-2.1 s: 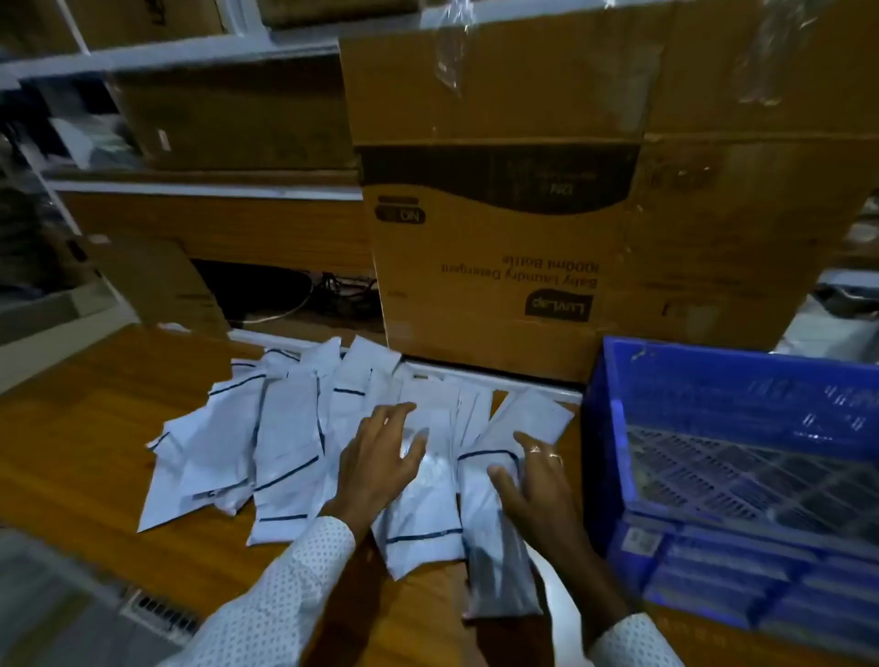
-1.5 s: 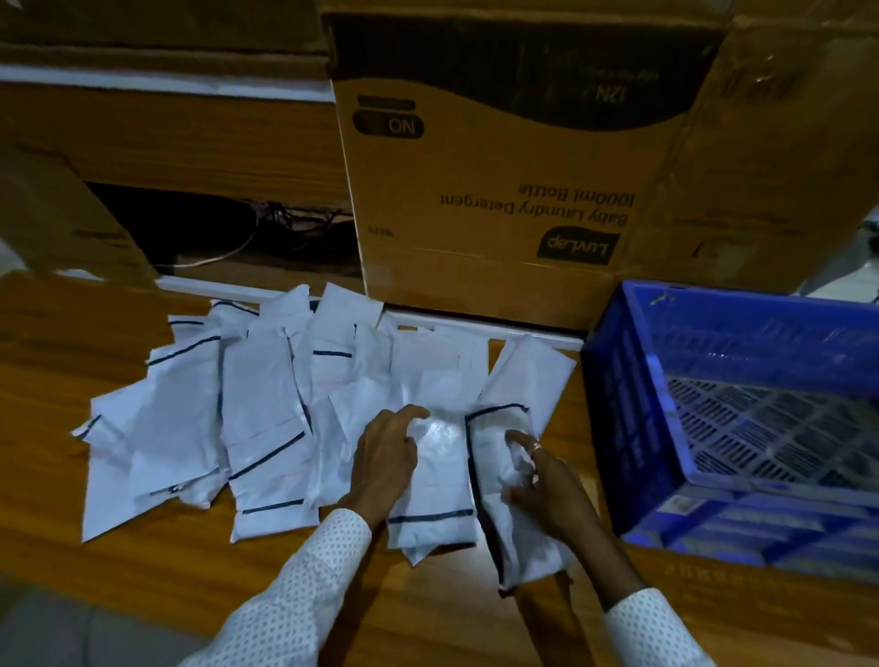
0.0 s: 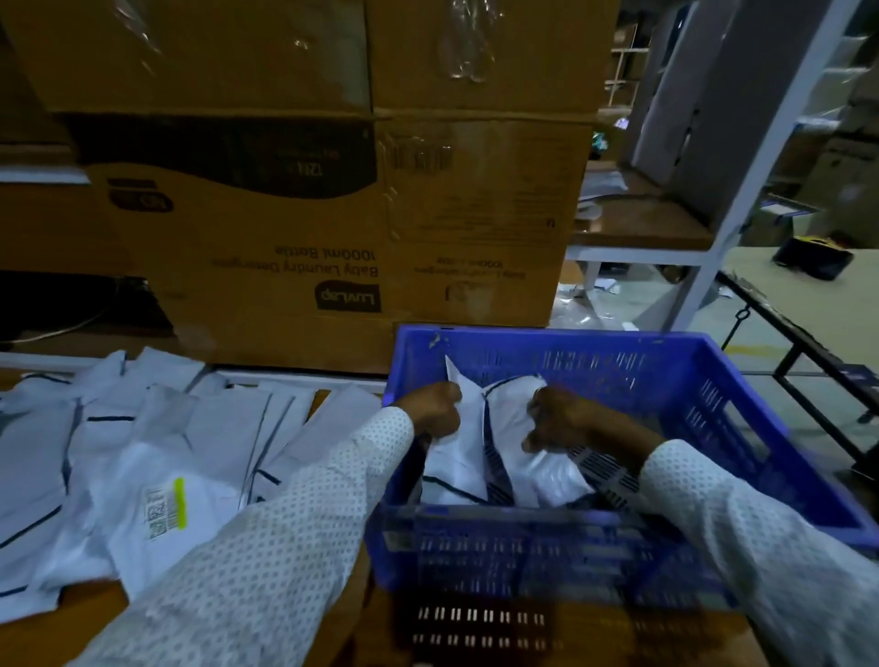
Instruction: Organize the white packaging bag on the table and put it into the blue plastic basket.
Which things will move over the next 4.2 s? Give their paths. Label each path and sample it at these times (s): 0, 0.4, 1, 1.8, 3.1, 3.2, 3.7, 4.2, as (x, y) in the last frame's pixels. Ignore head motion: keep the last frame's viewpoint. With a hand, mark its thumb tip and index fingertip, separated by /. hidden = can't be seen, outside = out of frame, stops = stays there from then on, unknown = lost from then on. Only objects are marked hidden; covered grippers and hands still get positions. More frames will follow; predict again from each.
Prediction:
white packaging bag with black stripe: (456, 447) (447, 468) (458, 488) (456, 454) stops
white packaging bag with black stripe: (529, 451) (514, 462) (507, 469) (508, 456) stops
white packaging bag with yellow QR label: (158, 516) (158, 516) (158, 516) (158, 516) (158, 516) (153, 529) (143, 516) (143, 451)
white packaging bag with black stripe: (319, 440) (319, 440) (319, 440) (319, 440) (319, 440) (312, 445) (321, 439) (276, 378)
left hand: (444, 418)/(453, 399) (443, 434)/(437, 429) (455, 436)/(456, 419) (444, 410)/(452, 391) (130, 531)/(115, 505) (142, 540)/(111, 526) (128, 549)/(127, 534) (132, 460)/(145, 441)
right hand: (525, 449)/(532, 422) (518, 476)/(529, 464) (506, 493)/(497, 411) (513, 417)/(521, 398) (276, 459)/(288, 455) (294, 462)/(311, 455) (312, 465)/(317, 438) (275, 383)/(271, 365)

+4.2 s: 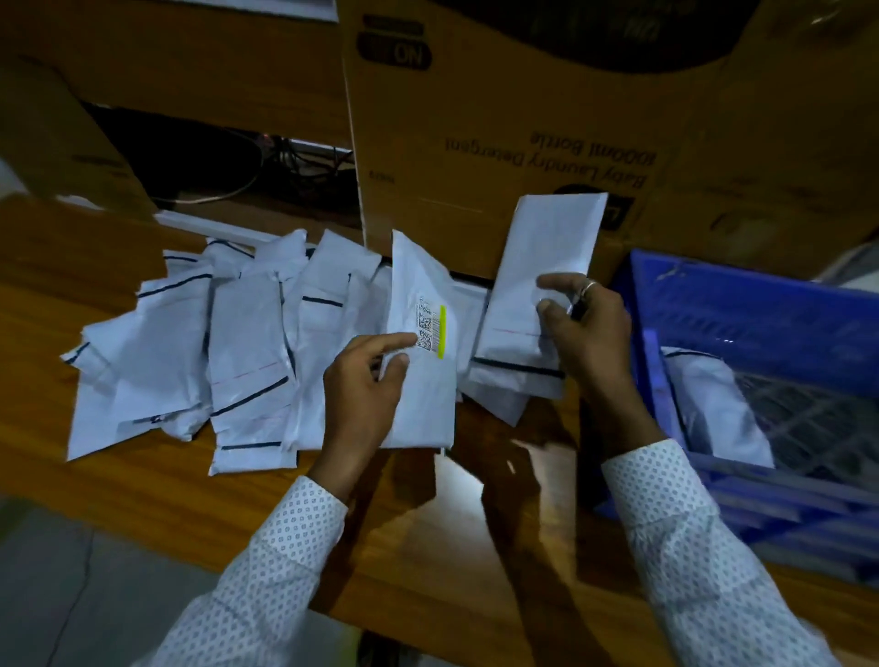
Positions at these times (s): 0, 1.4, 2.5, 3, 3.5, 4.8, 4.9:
white packaging bag with yellow QR label: (419, 347) (810, 437) (784, 450) (784, 427) stops
white packaging bag with black stripe: (538, 292) (878, 442) (843, 463) (842, 433) stops
white packaging bag with black stripe: (425, 344) (425, 344) (425, 344) (425, 344) (425, 344) (425, 344) (429, 361)
white packaging bag with QR code: (497, 399) (497, 399) (497, 399) (497, 399) (497, 399) (508, 362) (510, 361)
left hand: (402, 354)/(412, 336) (811, 424)/(803, 384) (805, 460)/(799, 409) (817, 395)/(807, 358) (693, 344)/(685, 299) (428, 385)/(413, 333) (423, 380)/(420, 326)
right hand: (549, 299)/(543, 277) outside outside/(855, 406) (878, 404)/outside (734, 376)/(742, 357) (502, 378)/(528, 341) (507, 379)/(527, 337)

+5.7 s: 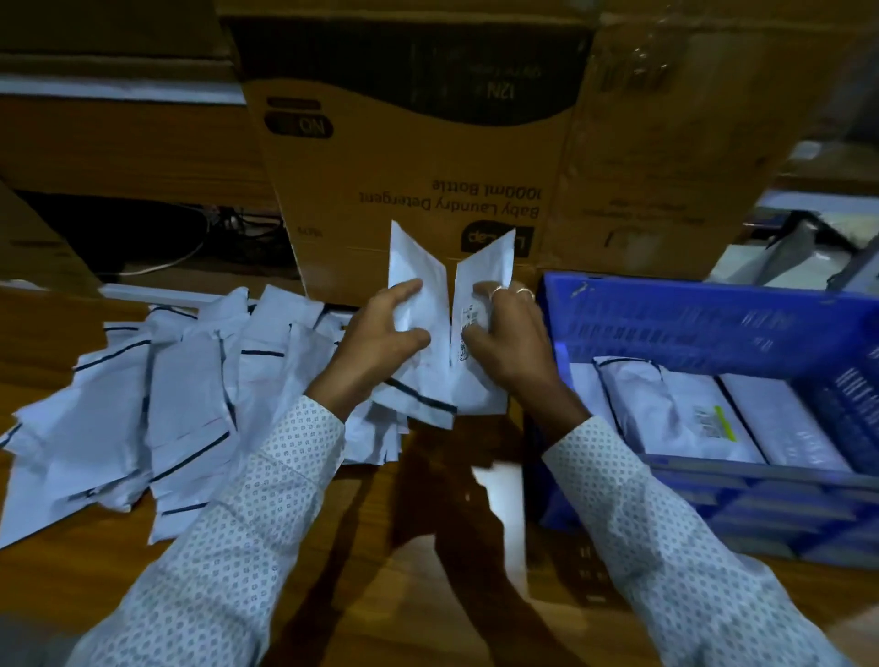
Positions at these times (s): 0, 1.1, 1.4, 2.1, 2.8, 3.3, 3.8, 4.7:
white packaging bag with black stripe: (416, 323) (741, 378) (753, 400) (740, 420) (749, 427) (748, 426) (746, 425) (788, 431)
white packaging bag with QR code: (481, 323) (818, 397) (818, 415) (812, 431) (801, 429) (816, 435) (838, 429) outside
left hand: (425, 328)/(419, 277) (735, 355)/(720, 323) (735, 390)/(731, 358) (710, 425)/(708, 390) (727, 433)/(714, 380) unknown
right hand: (472, 324)/(480, 281) (817, 375)/(796, 351) (820, 402)/(803, 367) (822, 418)/(820, 411) (817, 400)/(802, 379) (797, 415)/(784, 406) (818, 404)/(802, 389) (613, 326)/(622, 340)

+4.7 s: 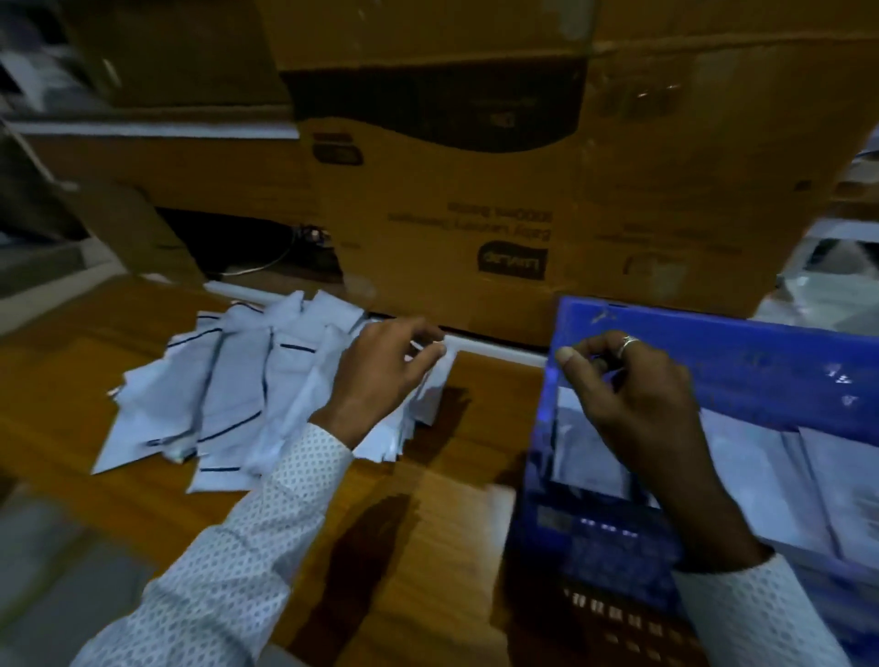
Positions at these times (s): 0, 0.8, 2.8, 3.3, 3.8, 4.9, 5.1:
white packaging bag: hidden (336, 388) (605, 419) (598, 439) (592, 457) (595, 424) (595, 424)
white packaging bag with QR code: hidden (370, 395) (708, 466) (669, 451) (663, 456) (664, 442) (664, 442)
left hand: (444, 343)/(442, 338) (325, 382)/(325, 349) (610, 390)/(617, 375) unknown
right hand: (564, 353)/(574, 369) (384, 403)/(400, 383) (764, 438)/(730, 419) (732, 470)/(705, 458) (682, 478)/(667, 409) (543, 327)/(552, 341) (424, 346)/(432, 356)

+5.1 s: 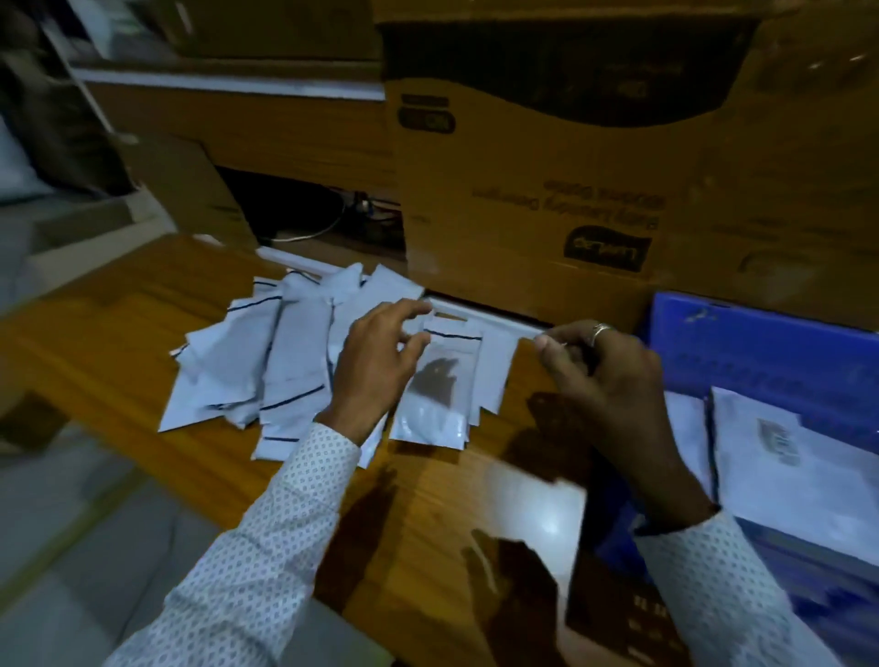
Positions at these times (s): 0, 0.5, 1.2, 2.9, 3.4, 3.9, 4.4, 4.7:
white packaging bag with black stripe: (367, 392) (367, 390) (383, 337) outside (862, 520) (861, 518) (861, 508) (861, 508)
white packaging bag with black stripe: (439, 382) (432, 379) (459, 348) outside outside outside outside outside
left hand: (429, 332)/(430, 306) (361, 400)/(346, 357) (369, 340)/(376, 310) outside outside outside outside/(854, 398) (676, 379)/(665, 345)
right hand: (542, 337)/(547, 348) (436, 386)/(459, 370) (464, 359)/(467, 320) outside outside outside outside (829, 395)/(829, 394)

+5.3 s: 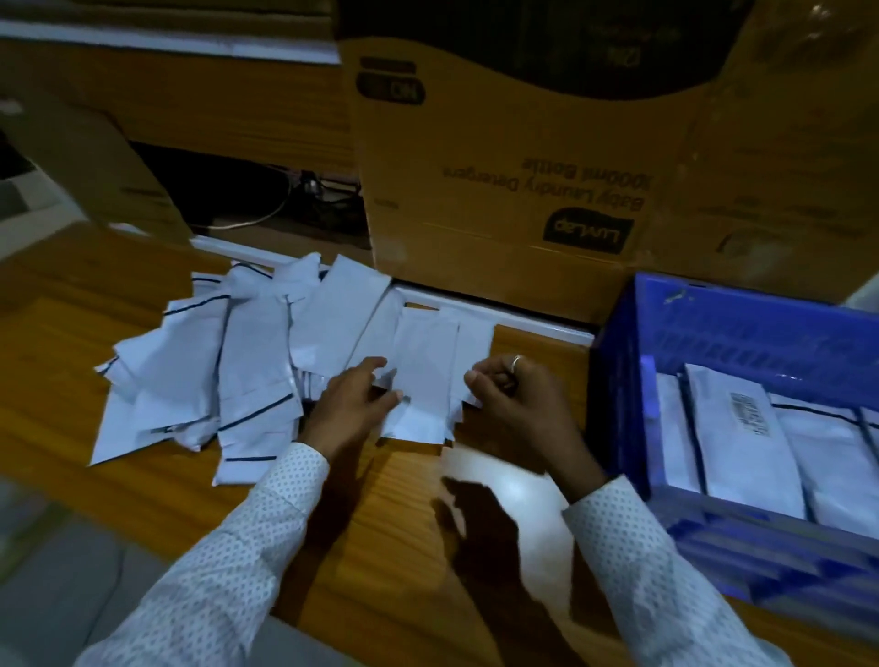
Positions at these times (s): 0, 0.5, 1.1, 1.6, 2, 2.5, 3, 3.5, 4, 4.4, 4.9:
white packaging bag: (338, 316) (343, 317) (347, 306) (458, 263) (697, 312) (699, 406) (684, 431) (681, 429) (679, 444) (679, 444) hidden
white packaging bag: (422, 374) (414, 377) (432, 354) (546, 307) (826, 348) (819, 430) (763, 440) (766, 446) (797, 442) (797, 442) hidden
left hand: (402, 392)/(389, 363) (331, 315)/(323, 292) (340, 307)/(348, 278) (446, 242)/(460, 222) (701, 311)/(693, 246) (696, 404)/(705, 349) (678, 427)/(676, 384) (673, 471)/(692, 389) (712, 363)/(712, 332) (482, 352)/(474, 326) (279, 367)/(270, 333)
right hand: (469, 375)/(473, 376) (424, 392)/(445, 359) (447, 365)/(443, 330) (568, 330)/(566, 262) (850, 329)/(845, 284) (854, 452)/(830, 386) (775, 475)/(774, 395) (788, 495)/(743, 391) (784, 391)/(789, 357) (650, 354)/(648, 352) (423, 368)/(432, 369)

